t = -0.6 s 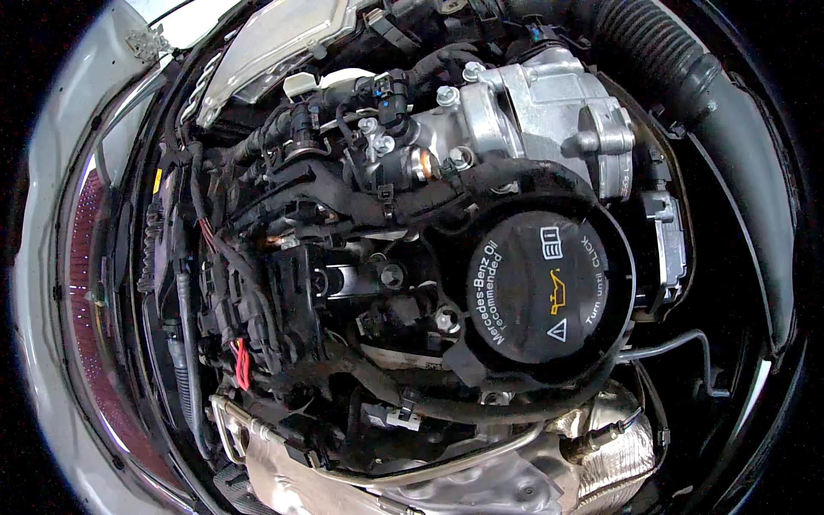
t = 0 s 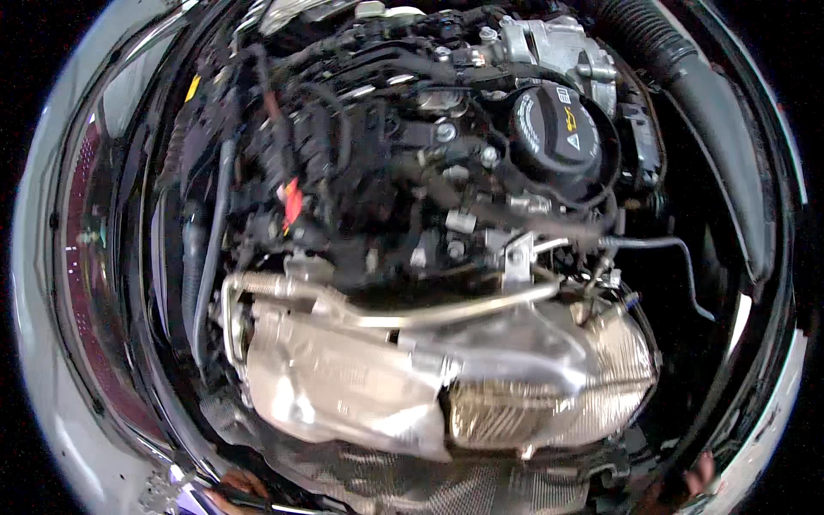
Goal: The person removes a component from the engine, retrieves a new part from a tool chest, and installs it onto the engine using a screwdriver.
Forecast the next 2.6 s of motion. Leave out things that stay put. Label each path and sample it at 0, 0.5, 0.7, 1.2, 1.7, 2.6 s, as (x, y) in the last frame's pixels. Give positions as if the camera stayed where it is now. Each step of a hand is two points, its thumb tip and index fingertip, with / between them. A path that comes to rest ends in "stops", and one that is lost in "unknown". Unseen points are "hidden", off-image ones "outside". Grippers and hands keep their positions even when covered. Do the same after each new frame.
black-handled screwdriver: (264, 502) (293, 477) (289, 474) (277, 484) (291, 512) (266, 508)
left hand: (211, 491)/(238, 477) (215, 463)/(250, 458) (221, 455)/(260, 456) (206, 463)/(238, 465) (207, 490)/(238, 488) (196, 483)/(231, 488)
right hand: (680, 470)/(709, 450) (673, 459)/(695, 452) (670, 462)/(690, 451) (726, 134)/(728, 71) (716, 138)/(708, 59) (716, 143)/(708, 63)

